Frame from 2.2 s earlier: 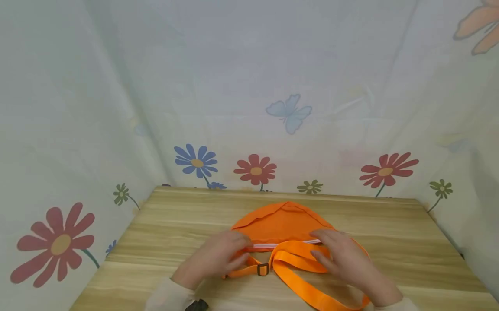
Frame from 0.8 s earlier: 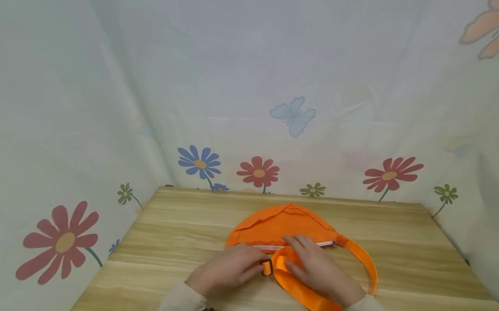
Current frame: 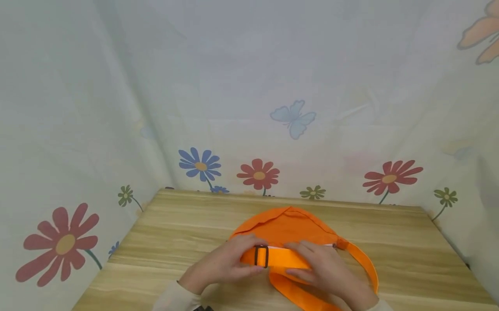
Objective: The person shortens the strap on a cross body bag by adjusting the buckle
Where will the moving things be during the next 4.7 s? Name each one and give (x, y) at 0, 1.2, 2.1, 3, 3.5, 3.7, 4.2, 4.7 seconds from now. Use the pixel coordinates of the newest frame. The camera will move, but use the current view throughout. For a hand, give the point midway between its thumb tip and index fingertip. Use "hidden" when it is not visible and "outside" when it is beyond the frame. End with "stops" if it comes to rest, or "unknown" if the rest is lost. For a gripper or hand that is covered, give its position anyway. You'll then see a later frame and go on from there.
right hand: (279, 258) (279, 254) (278, 251) (274, 253) stops

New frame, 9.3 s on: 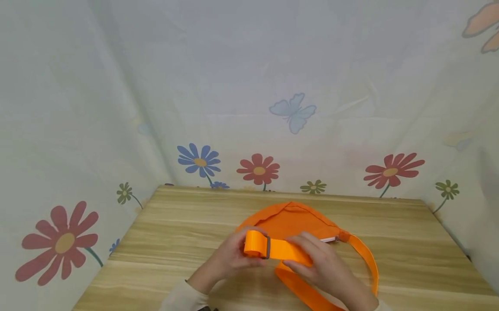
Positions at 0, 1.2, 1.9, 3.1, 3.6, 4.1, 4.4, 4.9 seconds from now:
left hand: (262, 244) (266, 249) (268, 253) (230, 244) (220, 244) (222, 248) (244, 249) (271, 251)

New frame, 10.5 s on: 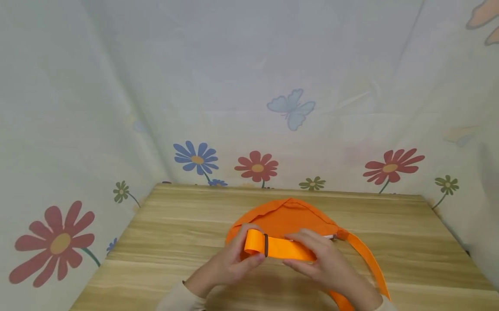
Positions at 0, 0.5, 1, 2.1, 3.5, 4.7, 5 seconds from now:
left hand: (261, 243) (259, 240) (258, 242) (268, 252) (227, 254) (266, 252) (262, 252)

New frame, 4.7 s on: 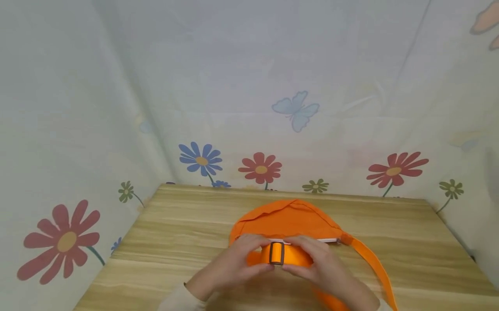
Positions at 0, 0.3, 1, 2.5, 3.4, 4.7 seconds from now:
left hand: (270, 253) (265, 253) (267, 248) (260, 243) (266, 246) (269, 253)

